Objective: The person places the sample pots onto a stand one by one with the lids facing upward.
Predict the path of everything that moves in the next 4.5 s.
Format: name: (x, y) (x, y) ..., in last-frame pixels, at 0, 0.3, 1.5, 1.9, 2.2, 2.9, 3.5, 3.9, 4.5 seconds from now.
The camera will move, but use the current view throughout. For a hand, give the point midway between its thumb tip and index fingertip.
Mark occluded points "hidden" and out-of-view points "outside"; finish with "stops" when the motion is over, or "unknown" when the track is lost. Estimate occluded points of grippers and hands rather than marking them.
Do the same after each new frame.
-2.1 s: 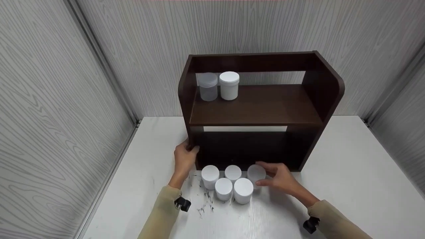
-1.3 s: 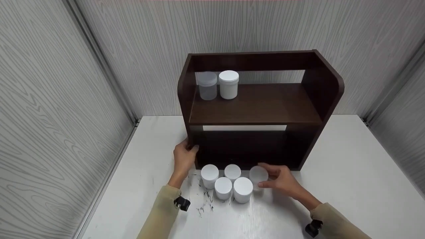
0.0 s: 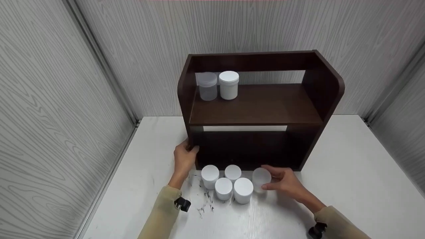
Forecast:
translucent sample pot: (261, 180) (261, 181) (266, 174) (268, 171) (268, 167) (272, 145) (273, 119) (266, 103) (261, 91)
right hand: (259, 173) (259, 173) (264, 167) (266, 163) (266, 159) (270, 137) (272, 109) (264, 92) (258, 80)

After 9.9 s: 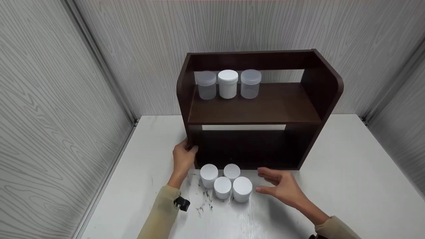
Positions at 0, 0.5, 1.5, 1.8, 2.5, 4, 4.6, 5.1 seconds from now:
large white sample pot: (242, 189) (242, 189) (242, 189) (244, 189) (247, 189) (250, 187) (253, 177) (254, 167)
right hand: (254, 175) (243, 182) (240, 181) (242, 182) (245, 182) (248, 179) (251, 169) (252, 159)

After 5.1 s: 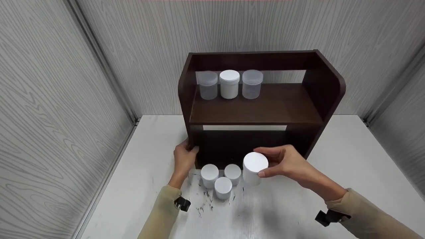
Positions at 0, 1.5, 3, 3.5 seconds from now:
large white sample pot: (255, 168) (238, 119) (210, 99) (208, 99)
right hand: (253, 159) (236, 107) (206, 87) (205, 87)

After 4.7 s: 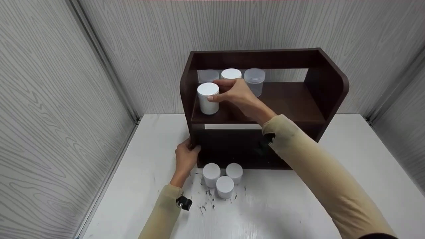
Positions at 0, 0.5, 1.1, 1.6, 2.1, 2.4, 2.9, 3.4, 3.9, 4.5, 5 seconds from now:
right hand: (207, 88) (222, 94) (247, 135) (265, 162) (260, 170) (253, 171) (242, 166) (234, 166) (232, 166) (236, 169) (236, 170)

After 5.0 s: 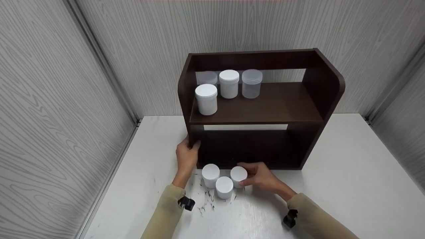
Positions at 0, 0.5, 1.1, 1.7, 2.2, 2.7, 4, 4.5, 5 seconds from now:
small white sample pot: (238, 177) (238, 177) (239, 176) (242, 172) (244, 166) (245, 157) (239, 112) (237, 105) (233, 101)
right hand: (236, 171) (235, 171) (236, 170) (239, 165) (241, 159) (242, 150) (237, 103) (233, 95) (229, 92)

